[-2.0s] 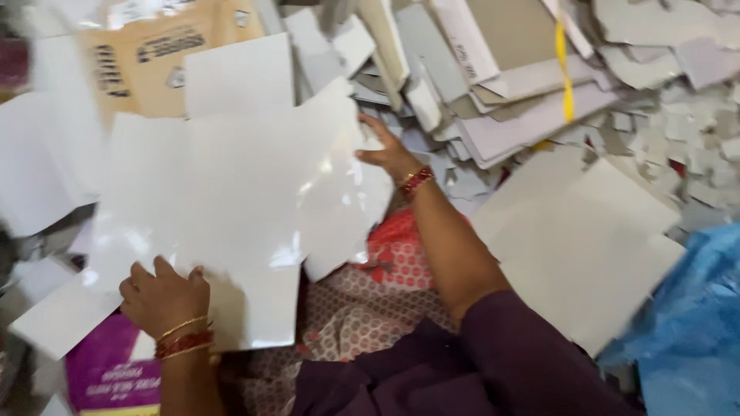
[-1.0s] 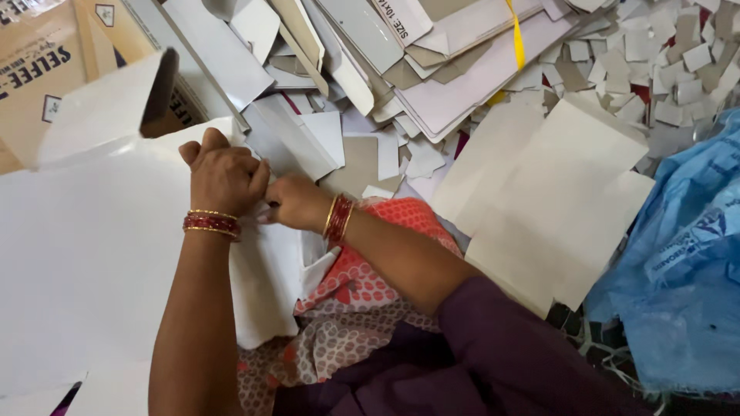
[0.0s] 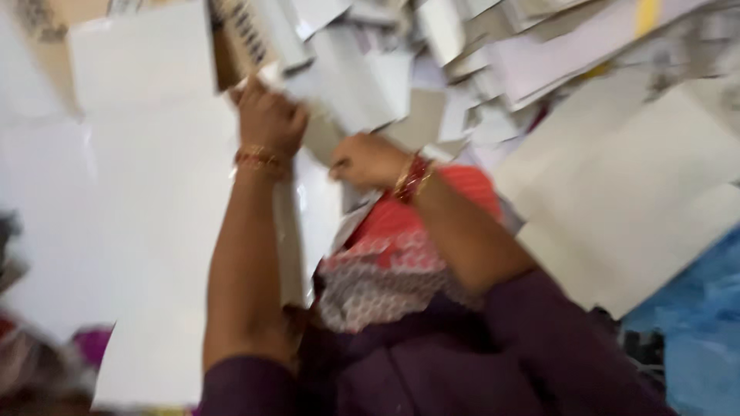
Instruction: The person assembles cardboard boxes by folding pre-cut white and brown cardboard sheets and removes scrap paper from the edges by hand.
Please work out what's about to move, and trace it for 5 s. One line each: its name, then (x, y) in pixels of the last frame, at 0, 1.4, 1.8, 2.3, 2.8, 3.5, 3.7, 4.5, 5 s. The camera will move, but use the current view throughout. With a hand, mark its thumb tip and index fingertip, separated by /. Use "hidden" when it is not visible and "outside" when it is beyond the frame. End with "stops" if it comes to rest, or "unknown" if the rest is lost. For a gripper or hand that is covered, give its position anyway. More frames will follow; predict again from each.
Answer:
large glossy white cardboard sheet: (156, 214) (111, 261) (173, 242) (165, 255) (137, 158) (140, 124) (152, 119) (169, 87) (169, 85)
torn white cardboard strip: (330, 173) (404, 259) (420, 93) stops
left hand: (303, 105)/(292, 118) (209, 105)/(208, 123) (340, 211)/(300, 176) (278, 209)/(281, 211) (90, 276)/(68, 279) (151, 263)/(103, 234) (178, 248)/(139, 217) (199, 220)/(203, 238) (199, 221)/(200, 236)
right hand: (327, 176)/(335, 173) (383, 213)/(395, 209) (387, 121)/(398, 70) (301, 217)/(286, 194) (287, 94)/(268, 67) (334, 46)/(308, 79) (256, 155)/(246, 135) (275, 126)/(277, 119) (274, 128)/(279, 116)

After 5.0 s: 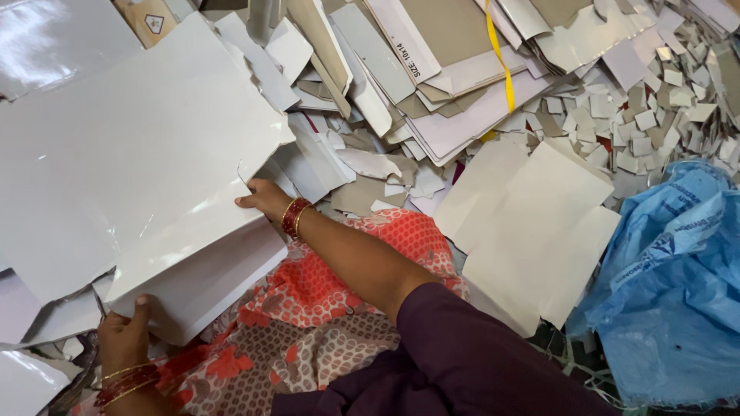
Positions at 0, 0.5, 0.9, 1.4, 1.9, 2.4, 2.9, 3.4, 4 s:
large glossy white cardboard sheet: (133, 162) (133, 164) (131, 161) (128, 161) (134, 174) (110, 162) (74, 169) (88, 163) (75, 175)
left hand: (146, 297)/(144, 315) (146, 299)/(147, 317) (142, 298)/(142, 312) (118, 297)/(119, 316) (156, 302)/(124, 297) (125, 325)/(100, 330) (129, 325)/(118, 340) (142, 316)/(115, 324) (119, 318)/(104, 317)
right hand: (236, 200)/(240, 190) (236, 203)/(241, 196) (234, 202)/(243, 189) (239, 205)/(246, 171) (253, 223)/(246, 199) (221, 210)/(219, 190) (194, 213)/(188, 192) (209, 206)/(208, 180) (193, 233)/(199, 201)

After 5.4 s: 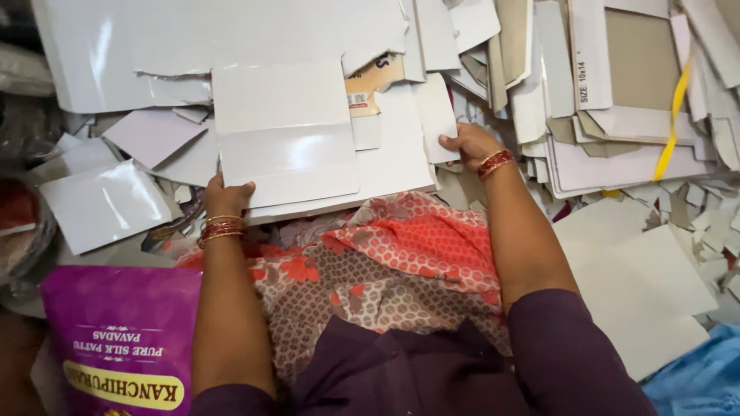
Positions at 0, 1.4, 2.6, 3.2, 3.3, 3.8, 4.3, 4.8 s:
large glossy white cardboard sheet: (275, 40) (287, 16) (276, 42) stops
flattened box marked SIZE 10x14: (636, 60) (659, 60) (493, 137) (451, 180) (445, 180) (409, 175) (482, 187) (441, 205)
small white cardboard tab: hidden hidden (479, 227) (417, 280) (417, 280) (386, 334) (512, 390) (415, 313)
left hand: (254, 184)/(233, 172) (267, 168)/(221, 147) (361, 179)/(365, 163) (341, 188)/(342, 171) (331, 189)/(332, 170) (308, 177)/(295, 158) (289, 185)/(278, 135) (248, 224)/(210, 195)
right hand: (437, 137)/(432, 134) (607, 75)/(652, 77) (428, 260)/(436, 258) (492, 253)/(499, 230) (500, 268)/(502, 253) (390, 323)/(366, 323) (483, 375)/(469, 362) (390, 266)/(373, 272)

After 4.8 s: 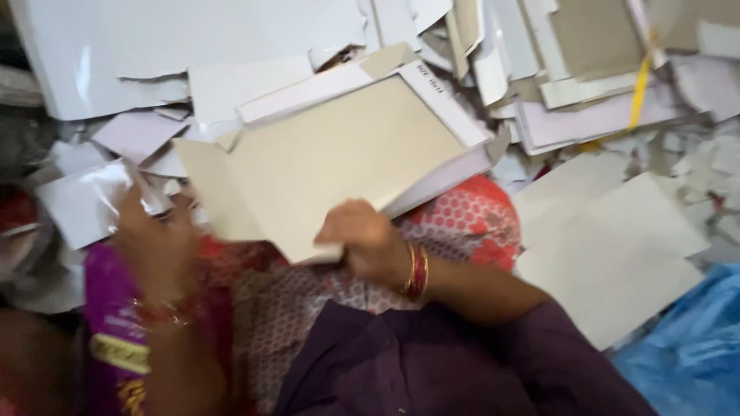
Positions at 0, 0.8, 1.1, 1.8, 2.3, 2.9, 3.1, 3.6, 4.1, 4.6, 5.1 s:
flattened box marked SIZE 10x14: (347, 156) (340, 129) (337, 130) (332, 128) (327, 124) (315, 126) (316, 125) (331, 129) (345, 136) (348, 130) (329, 138)
small white cardboard tab: (342, 272) (272, 212) (304, 220) (309, 211) (300, 223) (246, 234) (252, 233) (269, 227) (282, 227) (292, 227) hidden
left hand: (198, 199)/(159, 172) (291, 203)/(274, 184) (308, 208)/(304, 207) (312, 213)/(313, 211) (306, 203)/(308, 205) (327, 229)/(315, 216) (300, 210)/(300, 207) (274, 206)/(261, 204) (311, 215)/(313, 213) (292, 197)/(291, 202) (288, 212)/(272, 206)
right hand: (338, 233)/(321, 239) (326, 218)/(323, 195) (328, 219)/(335, 201) (324, 215)/(334, 204) (322, 214)/(325, 211) (324, 186)/(317, 166) (322, 208)/(307, 189) (372, 159)/(332, 145) (331, 210)/(319, 206) (305, 216)/(303, 209) (335, 203)/(309, 187)

